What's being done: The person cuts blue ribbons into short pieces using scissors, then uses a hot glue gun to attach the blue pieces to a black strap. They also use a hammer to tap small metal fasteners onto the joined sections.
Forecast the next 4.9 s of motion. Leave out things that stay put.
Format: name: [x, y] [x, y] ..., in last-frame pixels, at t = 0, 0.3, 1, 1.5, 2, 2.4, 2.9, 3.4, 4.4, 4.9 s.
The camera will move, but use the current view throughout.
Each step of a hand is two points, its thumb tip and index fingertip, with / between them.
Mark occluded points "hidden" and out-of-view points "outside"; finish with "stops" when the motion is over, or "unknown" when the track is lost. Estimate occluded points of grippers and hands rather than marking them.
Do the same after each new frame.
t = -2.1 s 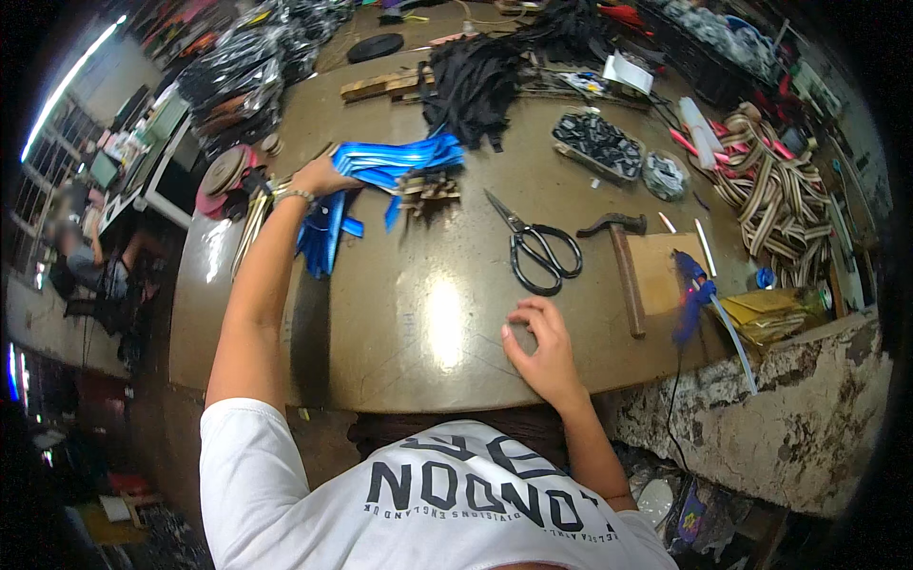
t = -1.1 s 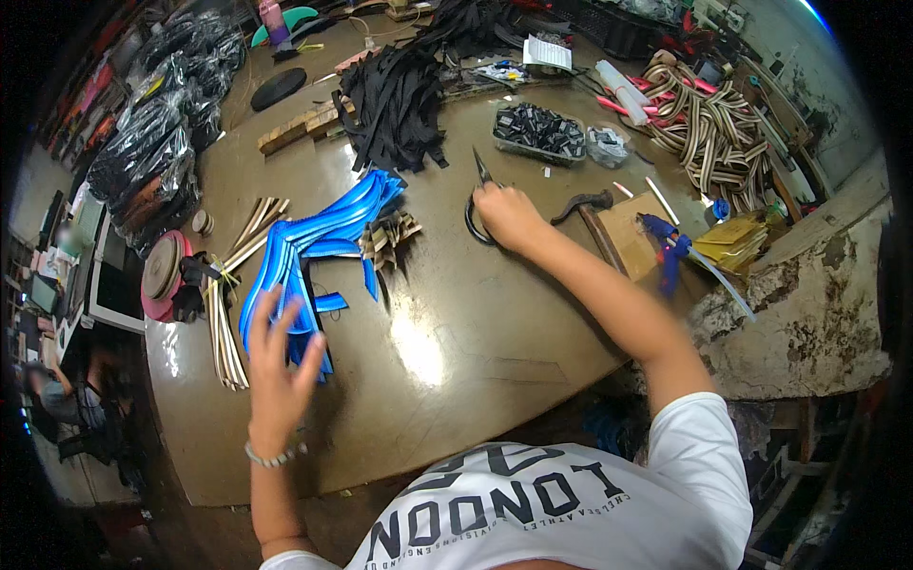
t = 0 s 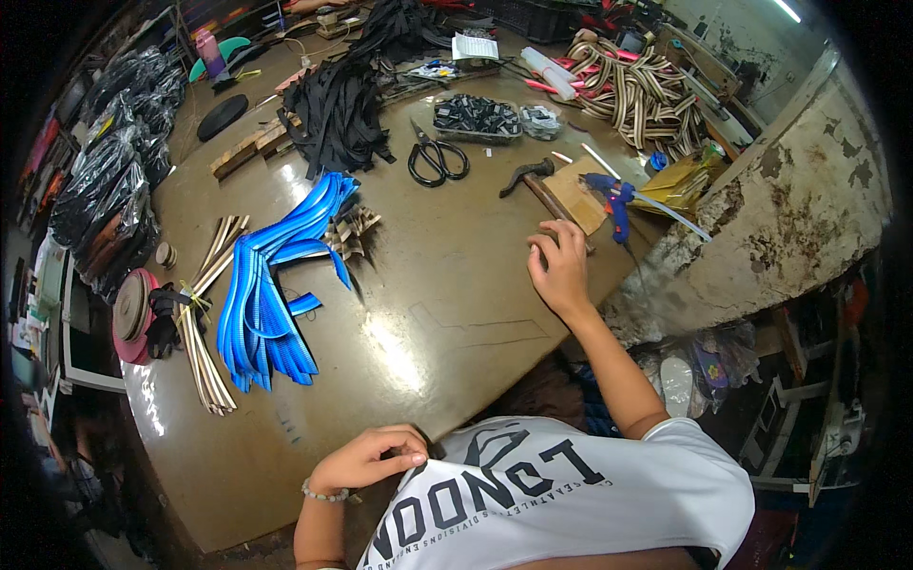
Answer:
stack of blue V-shaped ribbons: [268, 259] [268, 259] [268, 259] [268, 259] [268, 259] [268, 259] [268, 259] [268, 259] [215, 226] [207, 221]
tied bundle of beige straps: [191, 302] [191, 302] [191, 302] [191, 302] [191, 302] [191, 302] [182, 294] [160, 395] [160, 385] [160, 385]
left hand: [417, 458]/[418, 459] [405, 437]/[406, 439] [400, 437]/[400, 435] [327, 446]/[317, 444] [326, 448]/[307, 445] [190, 336]/[175, 329] [188, 319]/[170, 324] [176, 392]/[143, 398] [211, 228]/[190, 180] [271, 146]/[258, 143]
right hand: [536, 252]/[535, 242] [540, 245]/[543, 232] [548, 245]/[553, 236] [527, 260]/[529, 243] [513, 288]/[507, 264] [515, 280]/[509, 258] [518, 274]/[516, 256] [519, 273]/[517, 257] [513, 277]/[511, 260] [506, 278]/[507, 261]

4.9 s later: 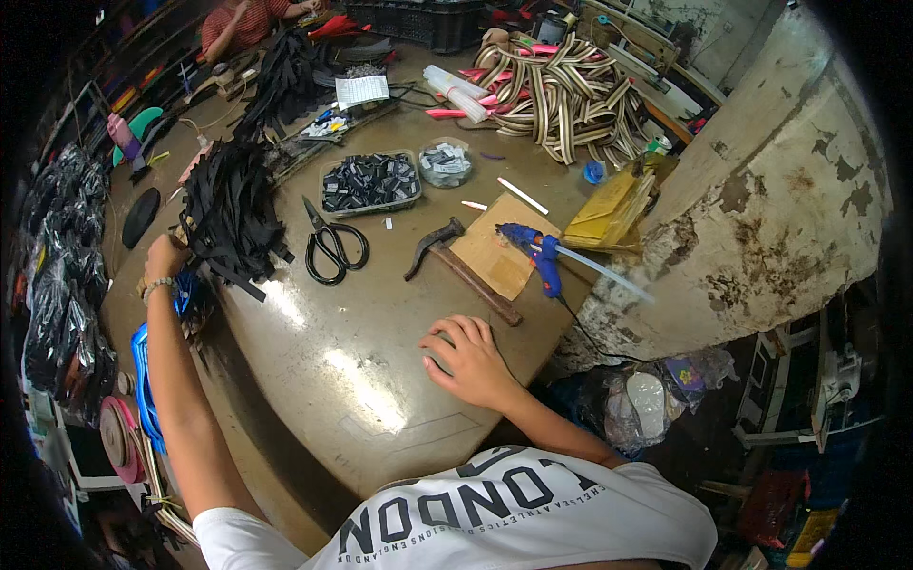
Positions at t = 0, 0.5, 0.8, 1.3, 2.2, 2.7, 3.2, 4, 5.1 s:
black strap: hidden [252, 343] [324, 401] [334, 429] [337, 451] [345, 457] [337, 451] [333, 447] [320, 455]
blue hot glue gun: [538, 251] [538, 251] [538, 251] [538, 251] [548, 220] [498, 260] [373, 415] [343, 430] [496, 282]
left hand: [186, 250]/[174, 248] [241, 366]/[248, 385] [348, 464]/[351, 468] [389, 486]/[382, 497] [396, 489]/[365, 460] [400, 490]/[358, 459] [405, 492]/[360, 460] [406, 490]/[359, 458] [113, 359]/[98, 354]
right hand: [430, 363]/[427, 346] [404, 384]/[395, 367] [335, 425]/[329, 438] [272, 331]/[272, 321] [543, 249]/[564, 225] [478, 299]/[492, 265] [383, 426]/[367, 390] [384, 410]/[343, 408] [433, 438]/[414, 399]

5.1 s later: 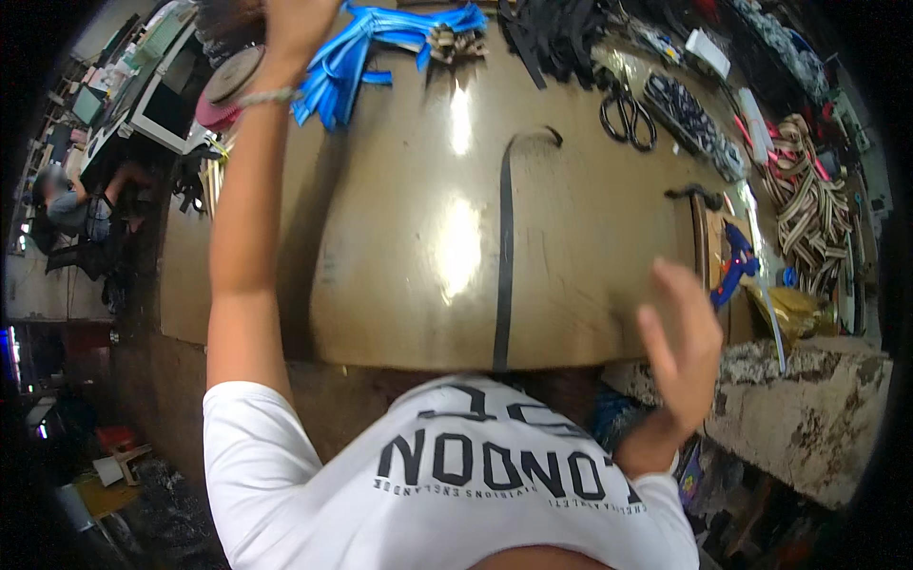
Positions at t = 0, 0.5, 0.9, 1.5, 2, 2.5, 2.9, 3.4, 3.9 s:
blue hot glue gun: [738, 259] [738, 259] [738, 259] [738, 259] [750, 253] [568, 228] [572, 247] [659, 240] [749, 288]
single blue V-shaped ribbon: hidden [524, 249] [504, 247] [502, 248] stops
left hand: outside [493, 270]/[486, 245] [479, 257]/[471, 248] [479, 275]/[500, 251] [481, 270]/[495, 252] [483, 268]/[489, 255] [483, 267]/[489, 254] [481, 266]/[487, 254] [476, 272]/[484, 259]
right hand: [641, 315]/[662, 270] [547, 267]/[541, 232] [524, 260]/[527, 248] [520, 263]/[521, 245] [738, 244]/[746, 255] [560, 237]/[579, 209] [564, 252]/[583, 223] [660, 263]/[666, 247] [714, 226]/[711, 244]

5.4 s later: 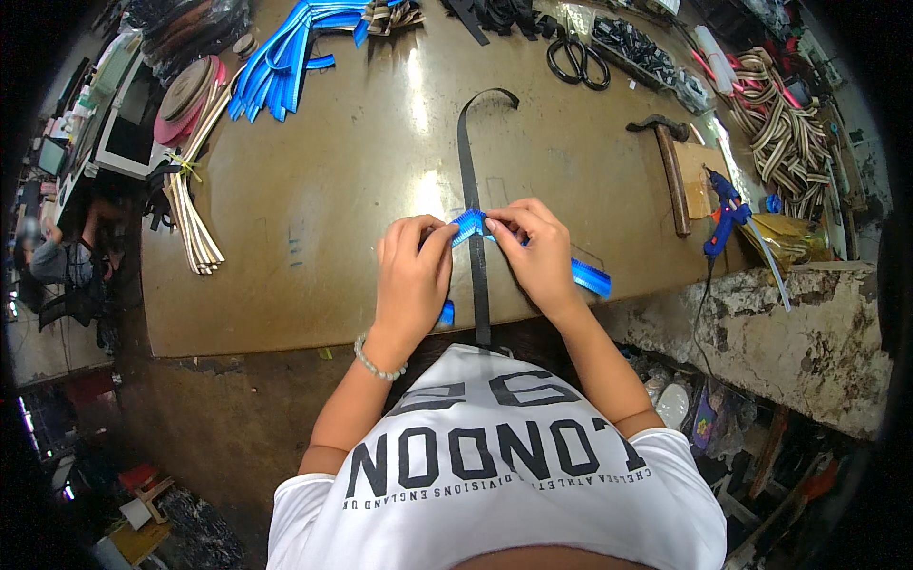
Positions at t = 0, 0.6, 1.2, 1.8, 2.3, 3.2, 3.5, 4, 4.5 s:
black strap: [472, 199] [474, 203] [472, 188] [474, 198] [471, 181] [473, 184] [474, 183] [485, 177] [505, 205]
single blue V-shaped ribbon: [472, 222] [473, 221] [479, 224] [476, 225] [485, 233] [473, 224] [479, 224] [460, 195] [491, 252]
wooden-handled hammer: [669, 161] [669, 161] [669, 161] [669, 161] [669, 161] [523, 212] [527, 202] [641, 175] [641, 175]
left hand: [447, 251]/[453, 232] [473, 294]/[483, 240] [473, 234]/[461, 225] [474, 232]/[456, 215] [474, 228]/[473, 204] [426, 223]/[431, 202] [453, 230]/[448, 220] [470, 217]/[484, 232] [486, 240]/[474, 243]
right hand: [491, 224]/[490, 215] [490, 222]/[490, 206] [487, 225]/[487, 207] [469, 186]/[479, 179] [526, 238]/[495, 220] [534, 250]/[555, 245] [544, 233]/[567, 231] [547, 211]/[530, 218] [487, 250]/[482, 248]

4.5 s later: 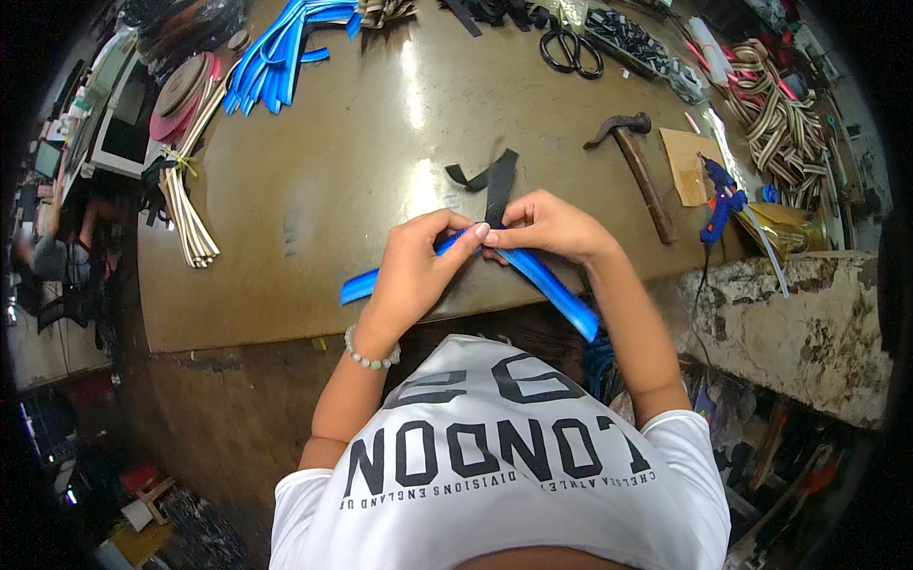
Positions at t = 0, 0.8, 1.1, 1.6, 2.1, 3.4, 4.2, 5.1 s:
black strap: [498, 192] [474, 206] [475, 210] [476, 209] [480, 206] [480, 206] [483, 186] [484, 191]
blue hot glue gun: [723, 197] [723, 197] [723, 197] [724, 182] [727, 166] [552, 246] hidden [732, 199]
single blue V-shaped ribbon: [485, 239] [478, 223] [484, 228] [479, 220] [480, 218] [481, 217] [482, 204] [481, 205]
left hand: [480, 226]/[467, 230] [463, 228]/[462, 220] [466, 236]/[475, 223] [464, 224]/[471, 208] [474, 240]/[469, 221] [455, 236]/[466, 221] [457, 227]/[465, 207] [452, 218]/[460, 202]
right hand: [481, 237]/[476, 236] [490, 248]/[481, 229] [502, 285]/[492, 267] [714, 192]/[729, 202] [713, 169]/[734, 171] [572, 250]/[580, 213] [694, 66]/[688, 57] [611, 62]/[613, 58]

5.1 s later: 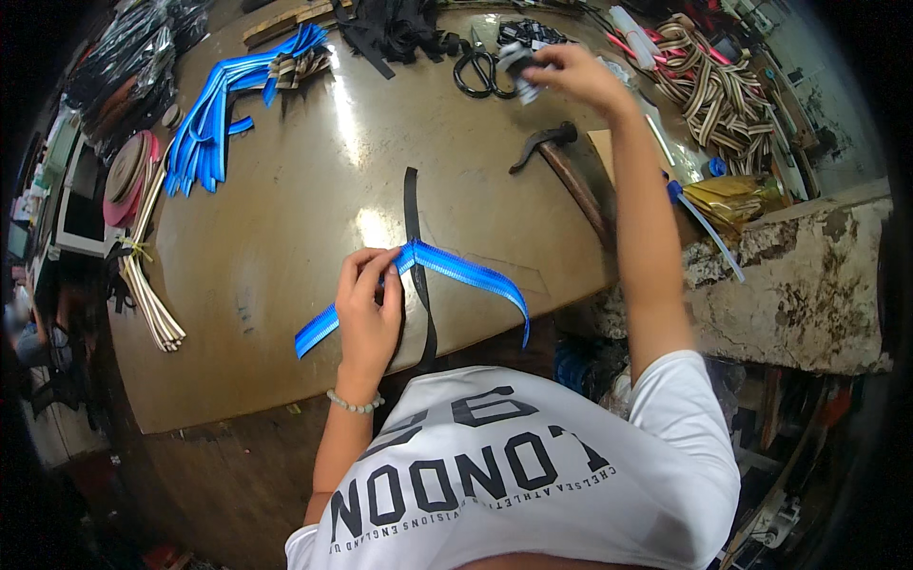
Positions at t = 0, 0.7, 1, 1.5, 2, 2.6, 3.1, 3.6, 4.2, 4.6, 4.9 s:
black strap: [414, 239] [413, 239] [414, 239] [411, 243] [411, 243] [411, 243] [411, 243] [411, 243] [411, 243] [417, 270] [417, 269]
handful of black-and-white labels: [519, 71] [450, 137] stops
black-and-white label: hidden hidden hidden [425, 256] [402, 279] [274, 263] [397, 315] [380, 316] [381, 322] [375, 269] [377, 273]
small white tag: hidden hidden hidden hidden [421, 293] [433, 321] [437, 309] [434, 300] [431, 308] [408, 248] [412, 253]
left hand: [390, 270]/[395, 253] [376, 274]/[382, 260] [378, 277]/[385, 263] [409, 268]/[413, 247] [396, 281]/[390, 258] [274, 247]/[273, 221] [421, 307]/[420, 289] [410, 302]/[400, 282] [417, 310]/[413, 300] [401, 257]/[385, 267] [403, 260]/[384, 264]
right hand: [527, 75]/[530, 70] [523, 74]/[523, 70] [556, 51]/[556, 42] [449, 268]/[433, 233] [435, 287]/[424, 279] [437, 333]/[421, 318] [434, 297]/[413, 274] [447, 285]/[434, 253] [440, 308]/[432, 303] [411, 253]/[425, 250] [415, 256]/[429, 249]

